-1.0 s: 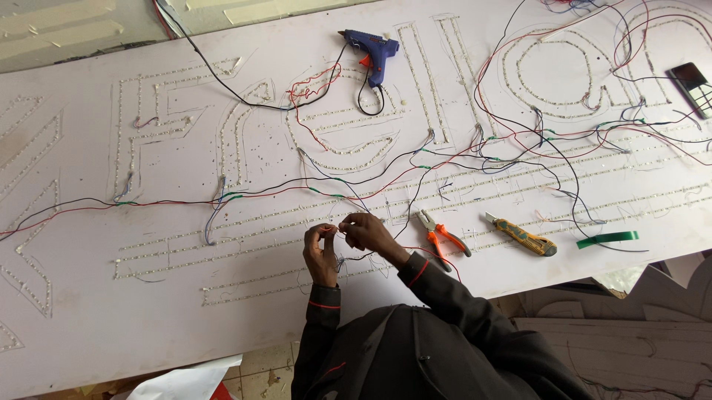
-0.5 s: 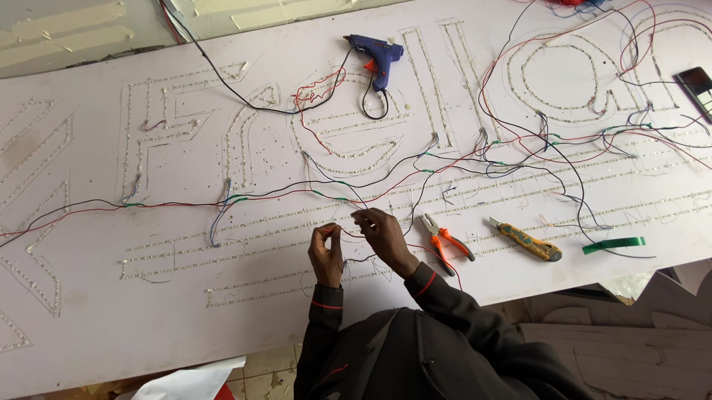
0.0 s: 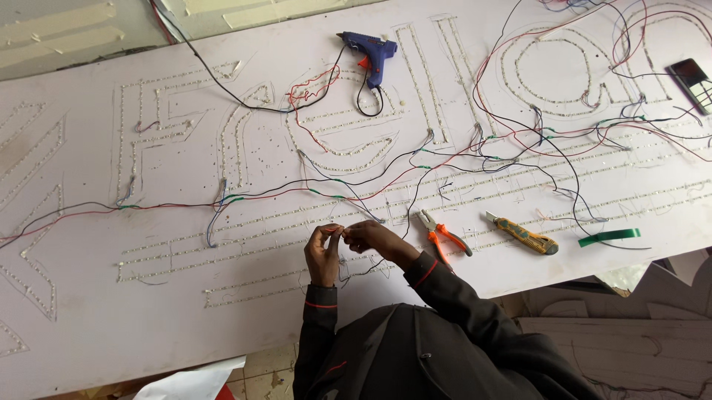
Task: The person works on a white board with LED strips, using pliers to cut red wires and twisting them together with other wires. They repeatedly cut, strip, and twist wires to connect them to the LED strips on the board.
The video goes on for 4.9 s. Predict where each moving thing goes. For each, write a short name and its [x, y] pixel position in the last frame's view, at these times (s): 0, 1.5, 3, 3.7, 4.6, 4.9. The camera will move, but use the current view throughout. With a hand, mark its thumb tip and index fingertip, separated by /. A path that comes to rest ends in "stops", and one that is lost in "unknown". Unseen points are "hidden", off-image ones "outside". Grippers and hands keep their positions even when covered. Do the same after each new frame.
red and black wire pair: [369, 251] [366, 253] [378, 244] [391, 254] [386, 251] [383, 241]
left hand: [339, 229]/[338, 232] [339, 230]/[344, 231] [327, 263]/[316, 243] [324, 237]/[332, 244] [343, 239]/[340, 225] [334, 238]/[337, 226]
right hand: [345, 233]/[344, 241] [347, 233]/[347, 240] [381, 251]/[388, 254] [394, 257]/[395, 238] [388, 265]/[389, 253] [385, 247]/[388, 249]

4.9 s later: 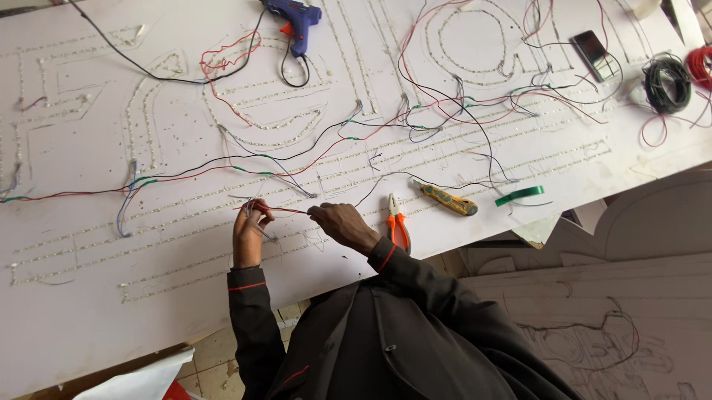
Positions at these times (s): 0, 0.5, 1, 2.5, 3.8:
red and black wire pair: [309, 212] [313, 215] [302, 220] [346, 226] [408, 185]
left hand: [259, 213]/[261, 200] [246, 203]/[264, 194] [240, 216]/[243, 214] [271, 233]/[266, 233] [257, 234]/[256, 238]
right hand: [310, 218]/[314, 220] [315, 221]/[316, 221] [303, 224]/[301, 221] [378, 232]/[379, 233] [466, 174]/[487, 169]

